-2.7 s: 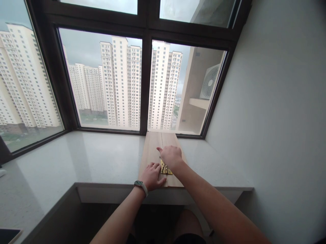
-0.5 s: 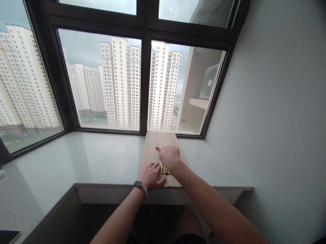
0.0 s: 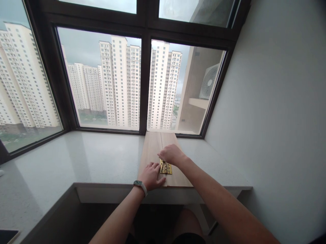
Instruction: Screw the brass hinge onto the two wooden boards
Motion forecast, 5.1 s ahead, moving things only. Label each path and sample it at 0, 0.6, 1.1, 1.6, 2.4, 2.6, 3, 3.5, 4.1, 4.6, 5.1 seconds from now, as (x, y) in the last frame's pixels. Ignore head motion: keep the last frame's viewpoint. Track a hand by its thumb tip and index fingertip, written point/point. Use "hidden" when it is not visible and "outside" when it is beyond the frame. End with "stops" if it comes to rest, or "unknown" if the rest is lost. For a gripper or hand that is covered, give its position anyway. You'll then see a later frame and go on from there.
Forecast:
right hand: (158, 155)/(164, 156) (158, 147)/(164, 152) (156, 154)/(162, 157) (157, 147)/(165, 152) (158, 155)/(163, 154) (159, 156)/(163, 154) (160, 149)/(165, 152) (158, 156)/(161, 155) stops

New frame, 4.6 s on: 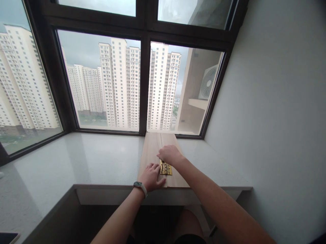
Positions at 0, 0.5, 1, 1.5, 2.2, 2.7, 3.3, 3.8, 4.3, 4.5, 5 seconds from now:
right hand: (157, 155)/(162, 155) (158, 157)/(162, 156) (159, 149)/(164, 152) (157, 155)/(162, 156) (159, 149)/(165, 152) (158, 155)/(164, 155) (159, 148)/(165, 152) (159, 155)/(163, 155) (157, 151)/(166, 154) (159, 151)/(164, 153) (158, 157)/(162, 156)

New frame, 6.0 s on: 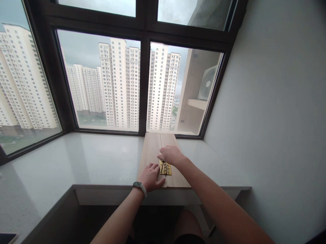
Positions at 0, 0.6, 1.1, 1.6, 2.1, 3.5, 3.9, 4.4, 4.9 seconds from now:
right hand: (158, 156)/(163, 155) (157, 158)/(162, 155) (158, 154)/(163, 154) (159, 159)/(162, 157) (158, 150)/(165, 152) (159, 154)/(164, 154) (159, 160)/(162, 157) (159, 150)/(166, 153) (160, 155)/(164, 154)

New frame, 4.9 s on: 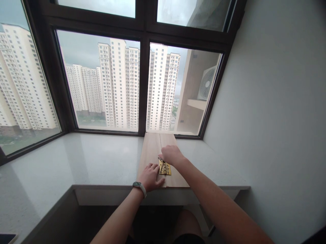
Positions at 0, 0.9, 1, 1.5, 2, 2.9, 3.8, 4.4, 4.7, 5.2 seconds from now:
yellow and black screwdriver: (163, 161) (163, 161) (163, 161) (163, 161) (164, 161) (163, 160) (163, 159) (166, 156) (183, 162) (195, 202)
small metal screw: hidden hidden hidden hidden hidden hidden hidden (163, 162) (159, 158) (161, 154)
left hand: (165, 179)/(163, 169) (165, 179)/(163, 169) (165, 179)/(163, 169) (165, 180)/(162, 169) (165, 179)/(163, 169) (165, 179)/(162, 169) (162, 175)/(163, 167) (163, 168)/(164, 170) (159, 160)/(160, 160) (160, 154)/(161, 154)
right hand: (160, 155)/(164, 154) (159, 154)/(165, 154) (159, 155)/(164, 155) (160, 159)/(162, 157) (158, 152)/(166, 154) (161, 158)/(162, 156) (163, 160)/(160, 156) (170, 157)/(166, 157) (186, 163)/(185, 162) (199, 206)/(199, 204)

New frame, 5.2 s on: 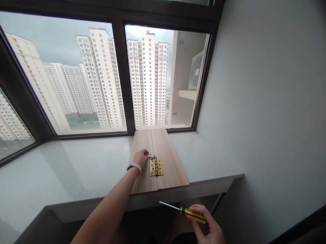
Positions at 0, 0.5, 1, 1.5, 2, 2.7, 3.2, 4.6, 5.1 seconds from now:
yellow and black screwdriver: (185, 211) (182, 196) (179, 182) (169, 176) (162, 171) (153, 165) (155, 167) (153, 168) (153, 169)
left hand: (148, 155)/(149, 154) (149, 156)/(151, 154) (149, 173)/(151, 168) (148, 176)/(150, 172) (147, 177)/(150, 173) (146, 178)/(149, 174) (147, 178)/(150, 174) (155, 183)/(151, 169) (158, 201)/(152, 169)

